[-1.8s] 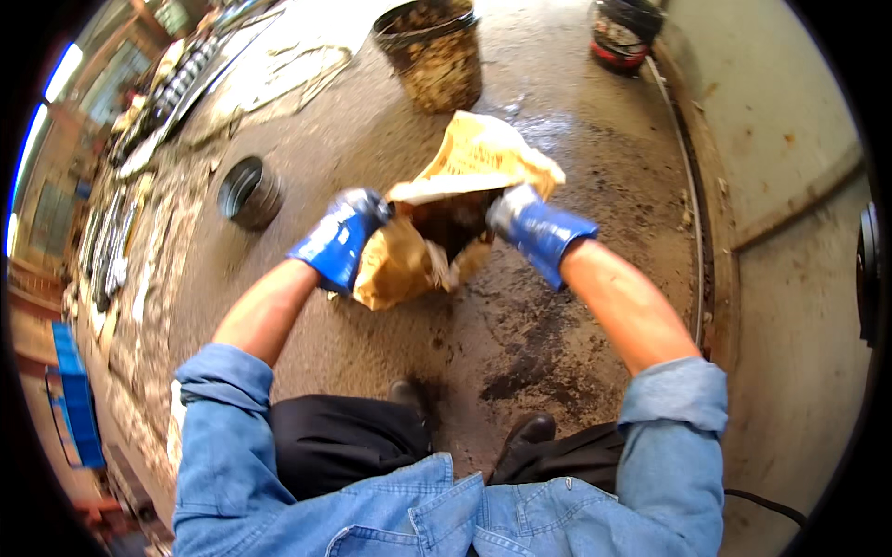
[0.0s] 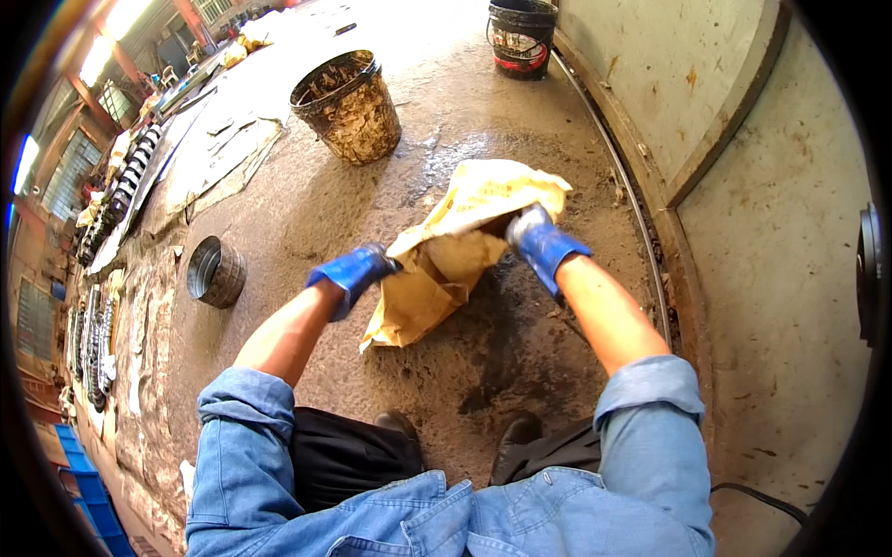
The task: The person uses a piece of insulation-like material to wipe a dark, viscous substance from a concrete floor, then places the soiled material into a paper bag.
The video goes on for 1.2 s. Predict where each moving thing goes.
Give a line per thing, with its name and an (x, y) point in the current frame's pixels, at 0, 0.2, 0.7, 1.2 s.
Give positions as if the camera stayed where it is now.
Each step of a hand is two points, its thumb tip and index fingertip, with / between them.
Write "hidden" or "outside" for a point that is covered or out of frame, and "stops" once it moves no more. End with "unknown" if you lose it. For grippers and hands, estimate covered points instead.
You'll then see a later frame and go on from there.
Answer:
crumpled brown paper bag: (460, 246) (446, 232) (436, 240) (443, 247)
left hand: (397, 264)/(390, 261) (384, 225)/(381, 229) (380, 232)/(376, 229) (406, 278)/(393, 270)
right hand: (530, 201)/(522, 188) (524, 222)/(522, 214) (522, 217)/(516, 204) (539, 257)/(546, 257)

